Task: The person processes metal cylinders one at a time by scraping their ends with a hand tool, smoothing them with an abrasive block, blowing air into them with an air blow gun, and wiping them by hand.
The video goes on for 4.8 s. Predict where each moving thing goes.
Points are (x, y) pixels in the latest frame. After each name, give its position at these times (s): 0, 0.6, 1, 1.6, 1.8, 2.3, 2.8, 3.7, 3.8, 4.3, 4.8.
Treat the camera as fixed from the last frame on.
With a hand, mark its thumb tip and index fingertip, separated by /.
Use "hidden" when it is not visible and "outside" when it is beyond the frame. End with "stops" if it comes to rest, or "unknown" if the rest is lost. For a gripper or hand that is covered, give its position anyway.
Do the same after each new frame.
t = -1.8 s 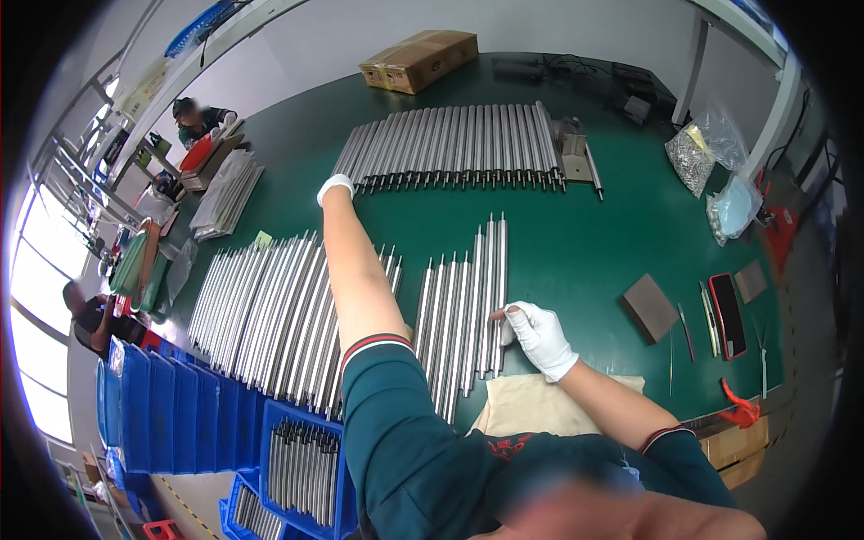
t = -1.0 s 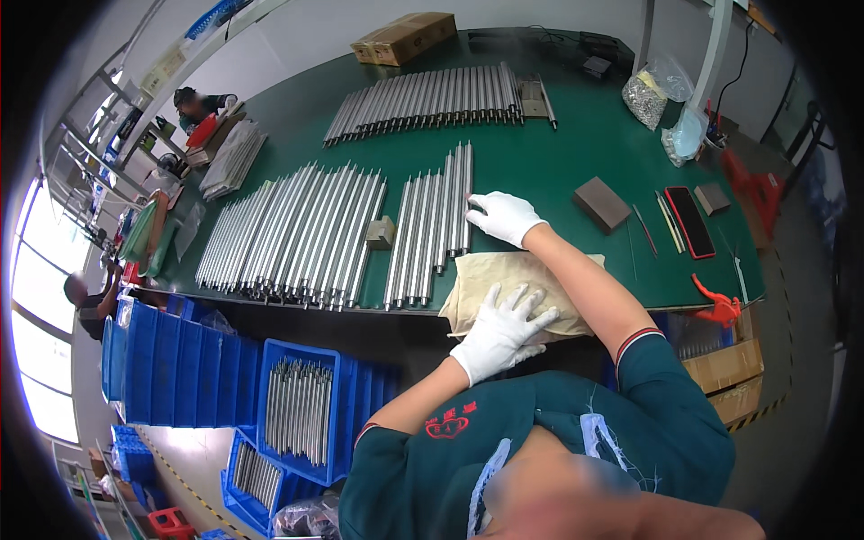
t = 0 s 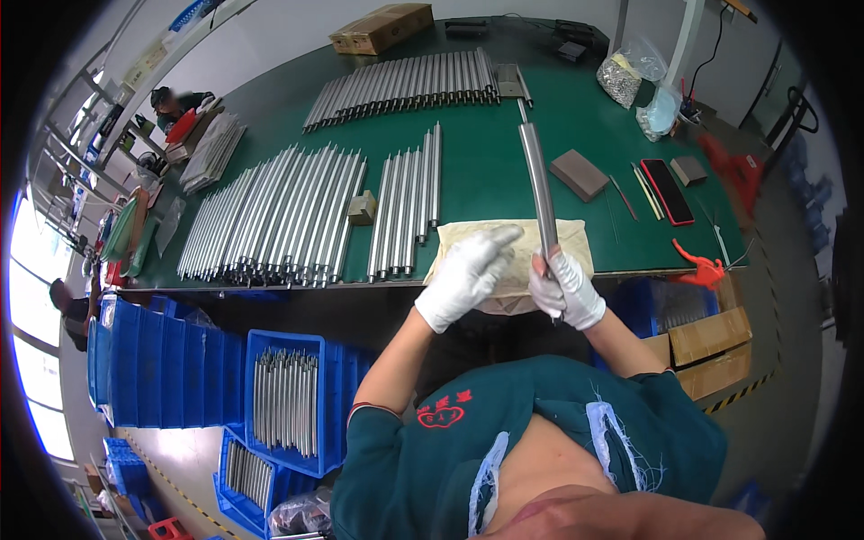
metal cylinder: (543, 205) (524, 307) (521, 301) (524, 307) (524, 306) (525, 308) (527, 305) (537, 293) (537, 301) (543, 320) hidden
left hand: (509, 258)/(516, 231) (480, 228)/(483, 247) (523, 304)/(536, 314) (525, 307)/(538, 315) (526, 307)/(537, 315) (527, 303)/(536, 314) (528, 298)/(536, 309) (545, 305)/(547, 298) (544, 306)/(544, 291) (553, 328)/(555, 305) (544, 340)/(554, 333)
right hand: (556, 243)/(539, 270) (531, 344)/(528, 364) (540, 339)/(523, 356) (543, 336)/(521, 357) (547, 335)/(523, 354) (544, 334)/(524, 353) (545, 326)/(523, 338) (521, 333)/(521, 339) (515, 332)/(517, 333) (516, 325)/(513, 316) (510, 338)/(510, 327)

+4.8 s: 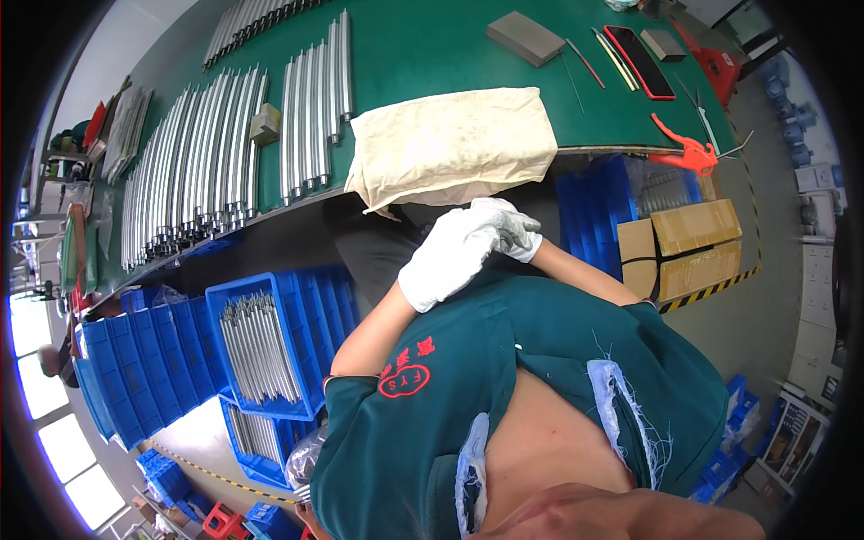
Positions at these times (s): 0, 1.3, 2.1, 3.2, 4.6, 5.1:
metal cylinder: hidden (470, 195) (477, 202) (477, 200) (487, 180) (483, 199)
gray-brown abrasive block: (525, 38) (525, 38) (525, 38) (525, 38) (457, 79) (503, 77)
left hand: (501, 239)/(513, 228) (451, 194)/(464, 197) (476, 184)/(496, 204) (467, 184)/(496, 208) (477, 159)/(504, 195) (472, 171)/(502, 200)
right hand: (467, 234)/(464, 221) (483, 264)/(495, 268) (507, 243)/(486, 255) (538, 239)/(529, 235) (503, 97)/(460, 77) (536, 114)/(508, 81)

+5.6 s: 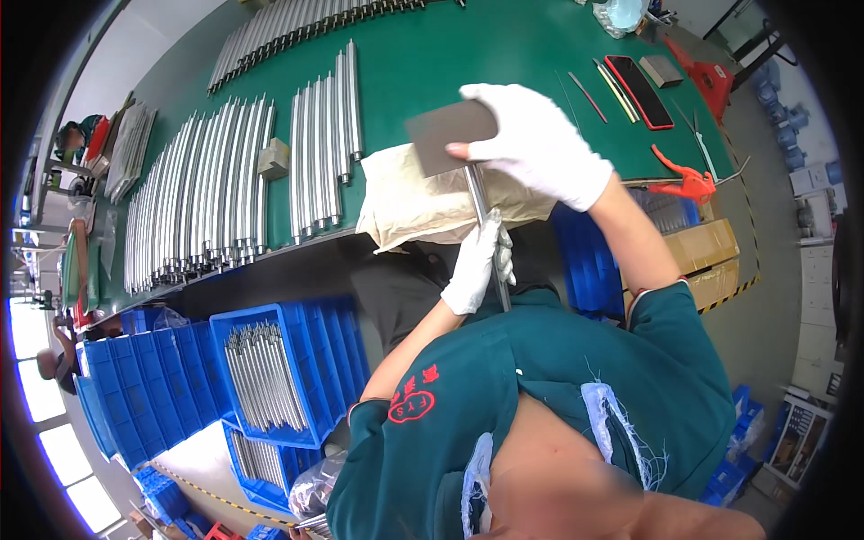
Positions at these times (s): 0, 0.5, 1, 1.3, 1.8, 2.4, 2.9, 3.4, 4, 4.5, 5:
metal cylinder: (489, 232) (491, 231) (487, 236) (485, 238) (486, 238) (483, 235) (487, 235) (413, 243) (384, 279) (390, 289) (383, 279)
gray-brown abrasive block: (452, 135) (511, 56) (516, 68) stops
left hand: (491, 215)/(504, 240) (501, 216)/(508, 242) (502, 223)/(503, 246) (486, 220)/(502, 240) (490, 217)/(503, 239) (489, 213)/(500, 237) (497, 213)/(502, 235) (427, 243)/(422, 224) (394, 268)/(388, 260) (408, 275)/(389, 242) (400, 251)/(386, 233)
right hand: (477, 149)/(463, 112) (531, 87)/(519, 51) (499, 289)/(485, 278) (507, 279)/(489, 285) (510, 276)/(484, 286) (498, 283)/(486, 287) (541, 106)/(533, 89) (416, 269)/(407, 238) (395, 297)/(381, 285) (401, 304)/(372, 285) (574, 112)/(580, 92)

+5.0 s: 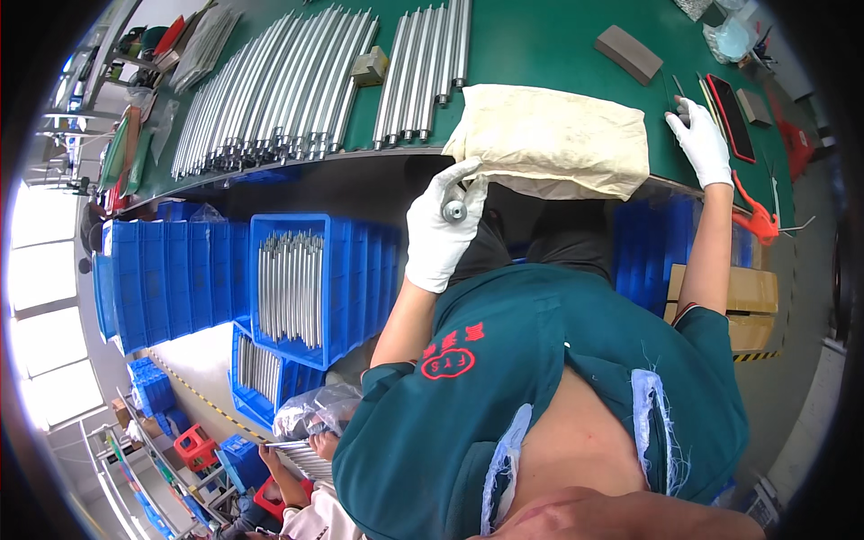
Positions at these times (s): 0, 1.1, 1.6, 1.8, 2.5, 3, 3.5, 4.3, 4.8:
metal cylinder: (455, 208) (448, 223) (464, 238) (465, 237) (451, 236) (458, 229) (461, 236) (439, 219) (459, 225)
thin reddish scraping tool: (682, 97) (531, 152) (468, 224) (476, 223) (500, 219) (494, 209) (475, 227) (490, 219) (461, 214)
left hand: (479, 185)/(471, 163) (471, 198)/(474, 175) (490, 232)/(498, 220) (491, 236)/(497, 225) (479, 227)/(490, 210) (484, 213)/(483, 167) (485, 217)/(496, 186) (473, 193)/(456, 170) (478, 215)/(472, 201)
right hand: (668, 112)/(677, 95) (566, 174)/(538, 150) (518, 214)/(472, 223) (523, 211)/(477, 217) (539, 220)/(507, 218) (529, 220)/(502, 209) (520, 227)/(478, 225) (532, 234)/(499, 225) (501, 225)/(465, 215)

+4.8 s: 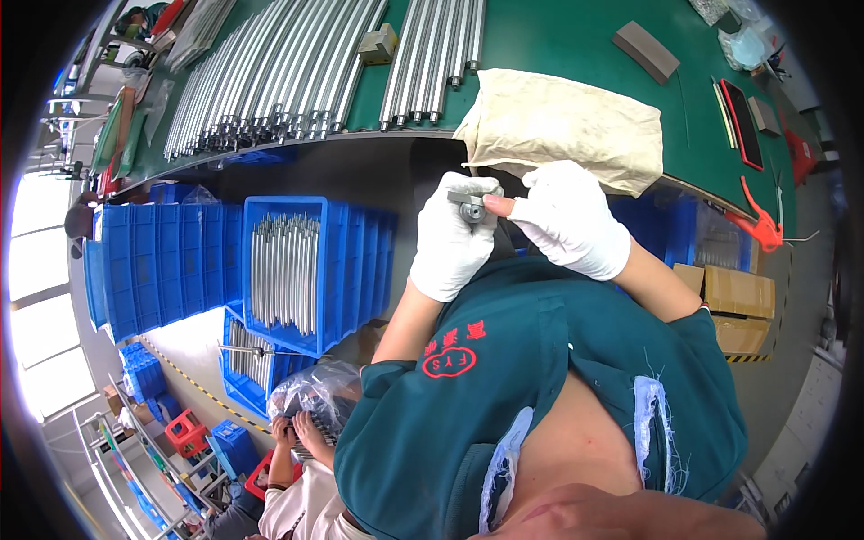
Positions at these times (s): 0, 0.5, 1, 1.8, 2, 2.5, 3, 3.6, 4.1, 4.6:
metal cylinder: (471, 212) (446, 197) (426, 201) (466, 220) (472, 229) (452, 186) (459, 169) (478, 141) (440, 135) (452, 161)
gray-brown abrasive block: (645, 51) (645, 51) (645, 51) (512, 161) (506, 182) (504, 155) (499, 136) (517, 100) (516, 170) (622, 54)
thin reddish scraping tool: (479, 201) (530, 197) (702, 112) (700, 123) stops
left hand: (491, 203)/(486, 188) (473, 179)/(464, 174) (463, 174)/(452, 154) (493, 210)/(495, 200) (492, 218)/(497, 207) (489, 175)/(471, 152) (482, 166)/(468, 128) (493, 152)/(468, 113) (469, 135)/(439, 112) (476, 148)/(461, 133)
right hand: (517, 216)/(483, 203) (561, 211)/(536, 197) (702, 117)/(702, 115) (586, 135)/(543, 121) (556, 152)/(543, 146) (580, 142)/(552, 147) (574, 138)/(519, 130) (578, 121)/(526, 117) (581, 171)/(533, 171) (629, 74)/(642, 40)

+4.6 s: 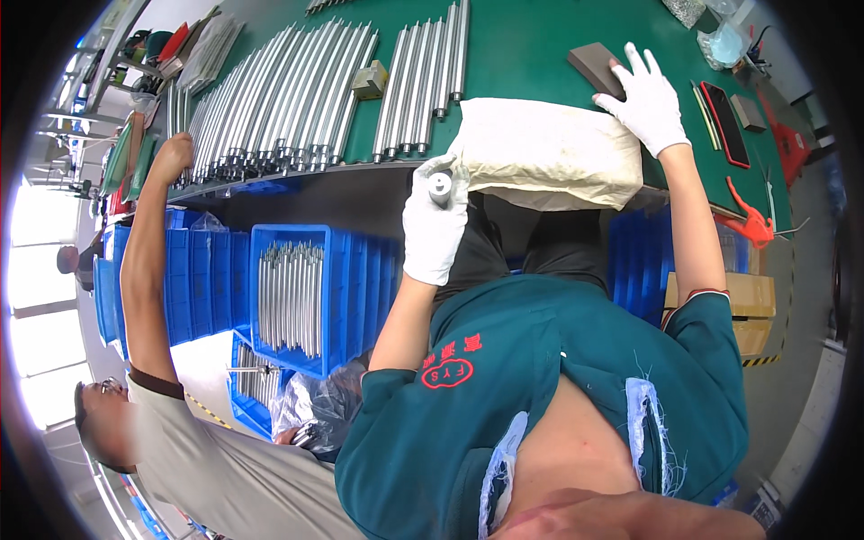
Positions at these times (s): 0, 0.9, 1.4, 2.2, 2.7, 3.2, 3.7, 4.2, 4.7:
metal cylinder: (440, 188) (455, 234) (430, 226) (430, 226) (433, 227) (431, 269) (420, 299) (420, 294) (419, 305)
orange air blow gun: (755, 225) (755, 220) (632, 247) (579, 251) (753, 216) (739, 229) (698, 200) stops
left hand: (461, 175)/(447, 161) (470, 221)/(449, 235) (469, 219)/(449, 229) (473, 221)/(450, 233) (474, 220)/(454, 231) (443, 251)/(434, 270) (431, 275)/(419, 299) (441, 289)/(429, 294) (445, 289)/(425, 299)
right hand: (606, 89)/(617, 53) (740, 218)/(748, 218) (602, 277)/(603, 250) (557, 278)/(558, 262) (744, 218)/(736, 211) (723, 218)/(729, 218) (629, 253)/(629, 253) (428, 300)/(422, 282) (425, 303)/(422, 288)

